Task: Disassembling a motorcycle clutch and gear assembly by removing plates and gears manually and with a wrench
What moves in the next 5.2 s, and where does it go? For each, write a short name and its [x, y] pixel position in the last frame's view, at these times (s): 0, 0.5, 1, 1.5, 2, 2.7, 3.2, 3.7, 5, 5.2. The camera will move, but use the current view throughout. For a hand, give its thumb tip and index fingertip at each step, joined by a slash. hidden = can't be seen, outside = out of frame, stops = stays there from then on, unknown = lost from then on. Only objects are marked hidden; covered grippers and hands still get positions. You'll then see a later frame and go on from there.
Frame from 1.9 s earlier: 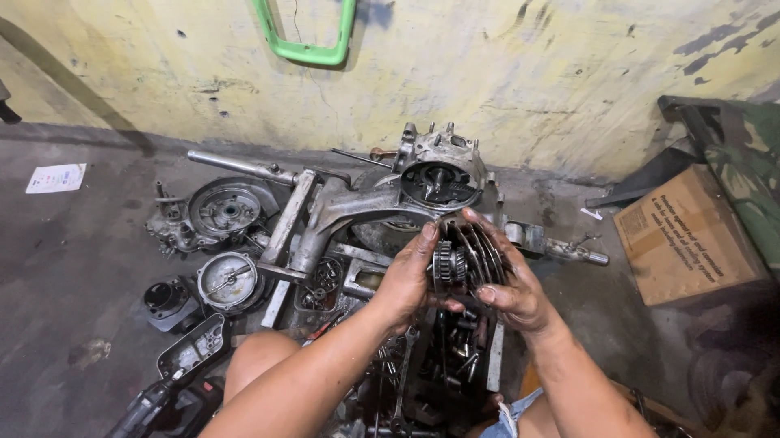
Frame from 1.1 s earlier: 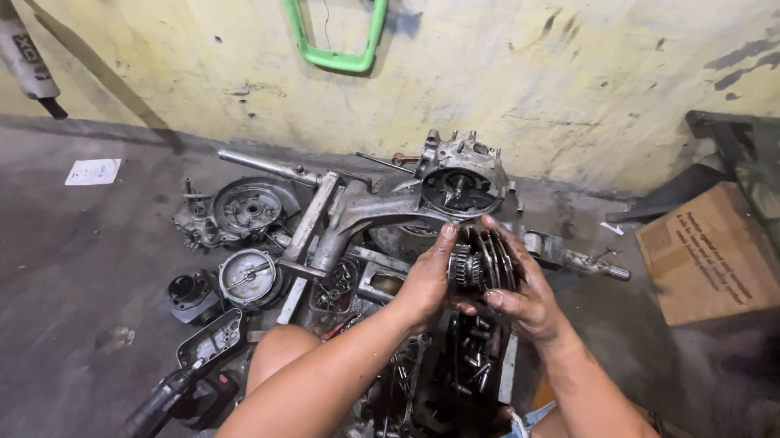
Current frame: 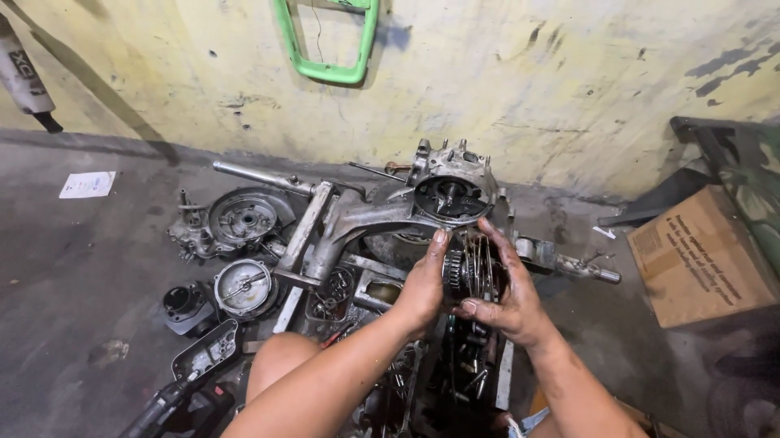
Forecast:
stack of clutch plates: [483, 266] [475, 270] [483, 275] [480, 276] [471, 274] [500, 265] [529, 260] [544, 256] stops
left hand: [438, 233]/[451, 252] [446, 234]/[456, 243] [465, 242]/[473, 243] [461, 235]/[475, 239] [449, 230]/[475, 240] [451, 225]/[471, 233] [436, 220]/[465, 233] [431, 217]/[477, 232] [430, 216]/[470, 245] [434, 209]/[477, 232]
right hand: [467, 307]/[484, 222] [452, 322]/[469, 228] [460, 321]/[481, 229] [452, 324]/[474, 230] [446, 315]/[468, 235] [470, 313]/[493, 223] [548, 283]/[532, 204] [589, 274]/[538, 199] [594, 278]/[538, 202] [586, 279]/[536, 202]

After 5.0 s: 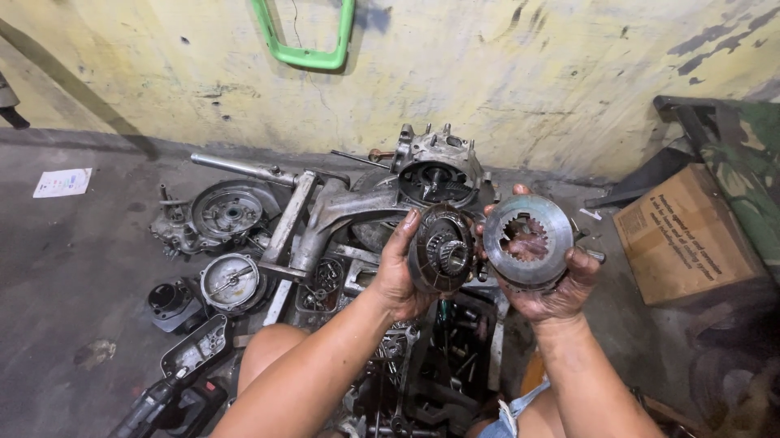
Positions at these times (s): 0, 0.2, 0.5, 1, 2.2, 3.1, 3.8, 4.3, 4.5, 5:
stack of clutch plates: [528, 241] [524, 241] [500, 242] [471, 259] [531, 250] [530, 250] [539, 241] stops
left hand: [411, 204]/[453, 232] [415, 197]/[459, 219] [432, 211]/[462, 226] [460, 231]/[461, 233] [399, 202]/[466, 227] [403, 200]/[472, 222] [433, 219]/[455, 224] [412, 202]/[454, 211] [407, 201]/[455, 209] [402, 197]/[462, 209]
right hand: [575, 260]/[519, 186] [568, 261]/[518, 186] [497, 280]/[498, 196] [442, 308]/[460, 216] [590, 261]/[514, 190] [589, 265]/[513, 192] [598, 255]/[531, 183] [602, 256]/[535, 184] [602, 256]/[532, 183] [600, 257]/[528, 184]

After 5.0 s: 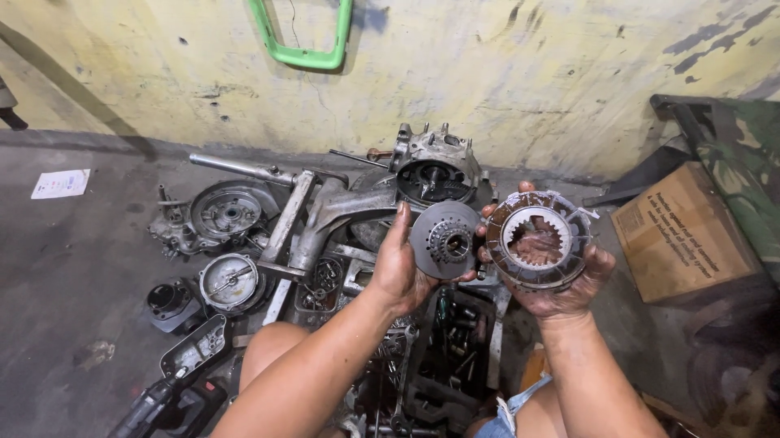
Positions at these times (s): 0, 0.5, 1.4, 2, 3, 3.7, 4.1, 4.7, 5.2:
splined clutch hub with gear: [447, 242] [448, 242] [448, 243] [450, 241] [453, 246] [458, 244] [457, 244] [465, 252] [456, 257]
stack of clutch plates: [536, 240] [535, 241] [533, 242] [532, 240] [516, 243] [514, 243] [513, 242] [489, 244] [469, 254]
left hand: [400, 196]/[460, 207] [393, 195]/[459, 207] [392, 196]/[460, 210] [417, 204]/[450, 216] [431, 219]/[453, 206] [436, 220]/[449, 213] [435, 217]/[447, 216] [450, 224]/[453, 219] [443, 221]/[458, 225]
right hand: [597, 254]/[525, 182] [593, 254]/[524, 182] [593, 256]/[520, 183] [592, 255]/[520, 183] [559, 259]/[507, 190] [555, 259]/[503, 190] [552, 258]/[501, 191] [479, 281]/[475, 201] [440, 300]/[460, 213]

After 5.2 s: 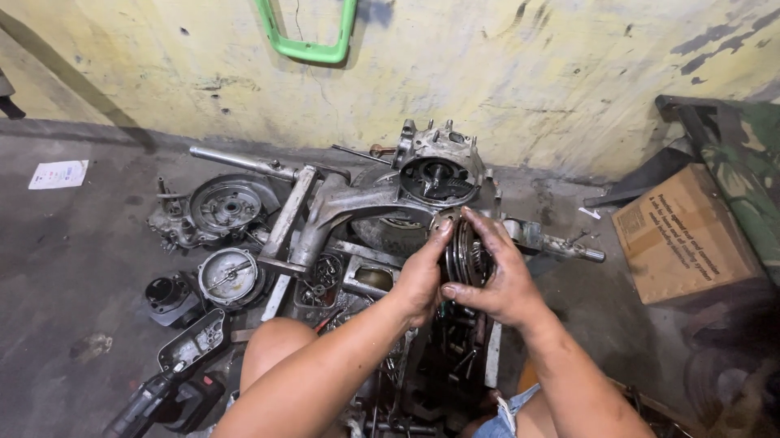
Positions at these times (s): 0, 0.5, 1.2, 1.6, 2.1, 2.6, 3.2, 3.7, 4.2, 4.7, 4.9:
splined clutch hub with gear: [457, 255] [449, 257] [446, 257] [456, 250] [460, 251] [459, 249] [458, 248] [457, 247] [437, 255] stops
stack of clutch plates: [470, 253] [464, 256] [464, 256] [495, 247] [506, 247] [502, 247] [494, 246] [490, 246] [454, 254] stops
left hand: [445, 219]/[459, 224] [431, 218]/[456, 218] [427, 222]/[454, 222] [418, 218]/[456, 218] [420, 216]/[462, 215] [415, 215]/[458, 214] [414, 213]/[458, 210] [413, 212]/[461, 216] [420, 219]/[452, 220] stops
right hand: [442, 299]/[462, 212] [433, 309]/[459, 213] [450, 309]/[462, 215] [470, 292]/[491, 200] [480, 291]/[503, 200] [475, 291]/[501, 201] [466, 294]/[492, 203] [463, 293]/[489, 204] [438, 298]/[453, 210] stops

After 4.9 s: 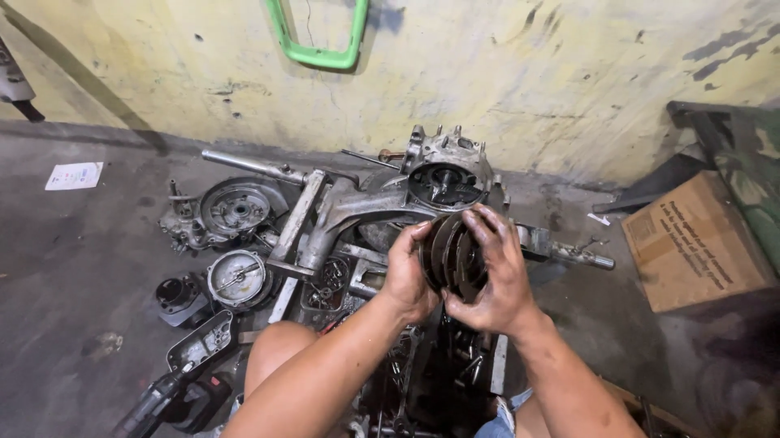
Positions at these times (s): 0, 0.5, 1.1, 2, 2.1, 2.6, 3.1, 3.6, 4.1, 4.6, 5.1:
splined clutch hub with gear: [439, 255] [451, 250] [443, 247] [445, 257] [441, 256] [453, 258] [454, 257] [443, 260] [458, 259] stops
stack of clutch plates: [458, 255] [493, 244] [476, 248] [465, 261] [462, 260] [491, 255] [493, 252] [472, 259] [492, 257] [519, 249] [554, 245]
left hand: [422, 221]/[456, 225] [412, 220]/[450, 217] [412, 214]/[455, 218] [424, 217]/[465, 220] [421, 218]/[460, 219] [415, 219]/[459, 221] [423, 222]/[460, 224] [419, 220]/[460, 224] [415, 220]/[460, 222] [413, 227]/[457, 217] [406, 225]/[471, 224]
right hand: [442, 294]/[462, 214] [466, 287]/[494, 206] [450, 288]/[481, 206] [446, 300]/[467, 219] [445, 299]/[470, 217] [458, 294]/[499, 211] [461, 289]/[505, 207] [442, 300]/[482, 212] [442, 306]/[504, 209] [528, 304]/[531, 198] [656, 266]/[548, 194]

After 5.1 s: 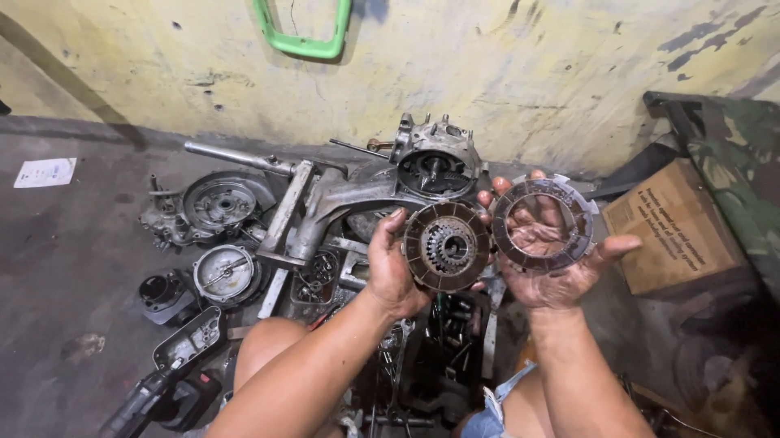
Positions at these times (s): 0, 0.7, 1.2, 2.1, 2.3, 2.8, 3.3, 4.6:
splined clutch hub with gear: [448, 247] [456, 253] [446, 258] [400, 323] [391, 316] [402, 353] [394, 342] [401, 248]
stack of clutch plates: [542, 225] [488, 246] [448, 259] [405, 326] [393, 318] [403, 355] [397, 345] [396, 253]
left hand: [398, 211]/[461, 209] [406, 212]/[453, 210] [449, 260]/[452, 250] [397, 322]/[390, 305] [382, 316]/[368, 308] [391, 355]/[385, 345] [383, 347]/[376, 336] [386, 245]/[385, 221]
right hand: [638, 242]/[536, 176] [475, 310]/[489, 197] [431, 308]/[451, 214] [401, 317]/[405, 296] [424, 318]/[432, 317] [426, 357]/[429, 353] [446, 332]/[445, 335] [494, 243]/[500, 247]

